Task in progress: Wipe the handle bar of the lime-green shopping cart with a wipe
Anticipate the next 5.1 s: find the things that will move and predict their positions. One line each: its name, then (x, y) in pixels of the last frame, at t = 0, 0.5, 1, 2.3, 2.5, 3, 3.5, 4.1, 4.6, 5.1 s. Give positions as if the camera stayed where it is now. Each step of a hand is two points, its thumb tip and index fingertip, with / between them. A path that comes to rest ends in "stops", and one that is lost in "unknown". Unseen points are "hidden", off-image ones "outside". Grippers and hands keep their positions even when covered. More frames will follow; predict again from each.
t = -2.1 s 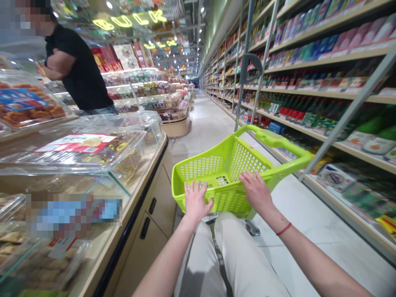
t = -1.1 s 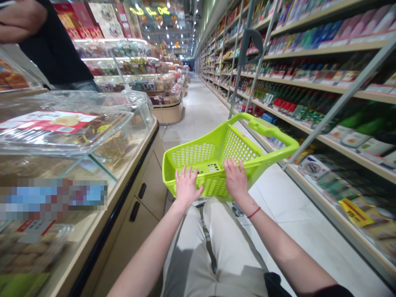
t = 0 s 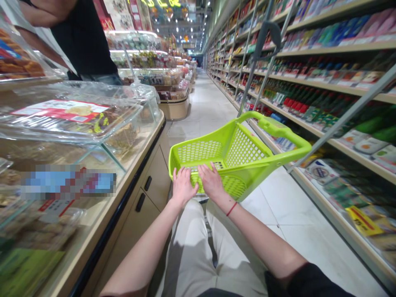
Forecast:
left hand: (195, 182)/(193, 170) (192, 181)/(192, 175) (196, 183)/(194, 170) (198, 180)/(192, 175) (198, 180)/(191, 174) (211, 184)/(209, 167) stops
right hand: (202, 176)/(196, 166) (216, 173)/(211, 166) (204, 175)/(201, 165) (236, 174)/(225, 165) (257, 170)/(247, 159) (223, 175)/(216, 165) (261, 168)/(254, 155) (254, 171)/(243, 160) (250, 171)/(244, 159) (275, 165)/(267, 154)

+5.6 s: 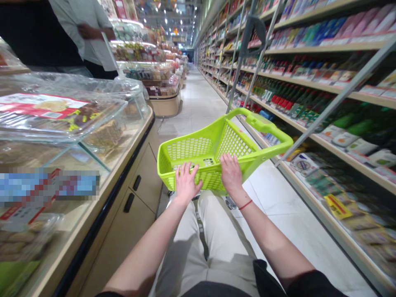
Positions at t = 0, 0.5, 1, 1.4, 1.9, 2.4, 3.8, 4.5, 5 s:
left hand: (200, 180)/(198, 166) (196, 180)/(193, 164) (194, 181)/(193, 165) (191, 180)/(187, 165) (190, 180)/(187, 165) (186, 180)/(182, 166) (175, 182)/(174, 167) stops
right hand: (226, 166)/(220, 157) (237, 166)/(228, 157) (211, 170)/(206, 161) (216, 170)/(207, 162) (216, 169)/(210, 160) (197, 172)/(191, 165) (215, 170)/(209, 161) (183, 176)/(178, 168) (188, 174)/(185, 166)

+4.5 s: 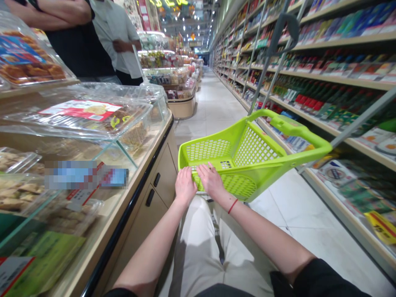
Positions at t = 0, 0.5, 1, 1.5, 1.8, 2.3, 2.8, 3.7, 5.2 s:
left hand: (191, 181)/(191, 168) (192, 182)/(192, 168) (192, 182)/(191, 169) (194, 181)/(192, 169) (193, 182)/(191, 170) (194, 183)/(191, 170) (195, 184)/(191, 169) (194, 184)/(189, 169) (219, 184)/(224, 166)
right hand: (201, 176)/(196, 168) (206, 174)/(203, 166) (223, 174)/(216, 166) (200, 176)/(197, 167) (200, 178)/(195, 169) (235, 176)/(229, 164) (209, 178)/(202, 169) (236, 176)/(227, 165) (253, 170)/(247, 158)

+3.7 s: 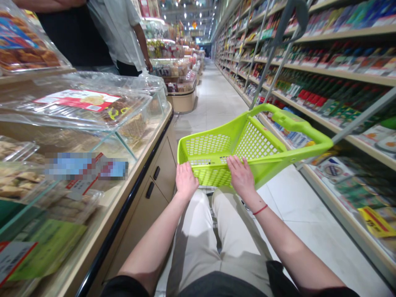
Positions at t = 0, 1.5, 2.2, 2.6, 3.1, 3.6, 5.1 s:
left hand: (193, 177)/(189, 162) (218, 178)/(223, 160) stops
right hand: (235, 170)/(226, 159) (252, 165)/(246, 152) (281, 162)/(279, 146) (262, 169)/(250, 156) (290, 160)/(288, 145) (273, 166)/(261, 154) (284, 160)/(277, 148)

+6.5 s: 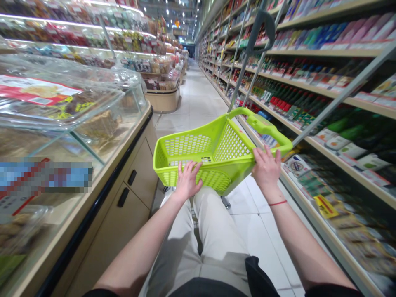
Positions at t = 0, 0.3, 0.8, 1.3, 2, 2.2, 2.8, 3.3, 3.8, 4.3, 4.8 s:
floral-patterned wipe cloth: hidden hidden (210, 177) (204, 170) (207, 164) (211, 179) (211, 174) (205, 170) (204, 164) (198, 171) (190, 175)
left hand: (200, 179)/(202, 163) (200, 180)/(202, 163) (201, 172)/(204, 161) (197, 163)/(192, 162) (186, 162)/(190, 160) (191, 164)/(200, 170) (203, 179)/(199, 178) (180, 161)/(175, 159) (186, 165)/(181, 168) (195, 168)/(195, 160) (193, 163)/(197, 163)
right hand: (259, 162)/(252, 149) (257, 161)/(255, 146) (214, 174)/(209, 154) (205, 171)/(205, 165) (224, 151)/(222, 151) (217, 154)/(215, 154) (217, 165)/(216, 160) (227, 159)/(228, 148) (222, 156)/(227, 160) (206, 159)/(201, 158) (193, 181)/(187, 164)

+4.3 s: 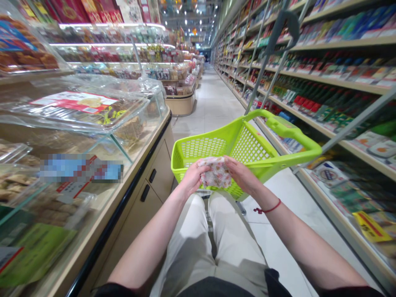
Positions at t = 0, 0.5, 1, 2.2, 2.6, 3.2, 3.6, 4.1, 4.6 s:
floral-patterned wipe cloth: (215, 172) (207, 176) (209, 170) hidden hidden hidden hidden hidden hidden
left hand: (212, 169)/(212, 161) (209, 164)/(213, 164) (204, 159)/(210, 164) (197, 177)/(201, 163) (199, 177)/(201, 162) stops
right hand: (223, 161)/(218, 160) (209, 181)/(204, 165) (221, 177)/(208, 168) (224, 171)/(218, 161) (213, 172)/(210, 161) (236, 170)/(230, 159) (212, 172)/(207, 162) (249, 167)/(243, 156) (222, 170)/(216, 161)

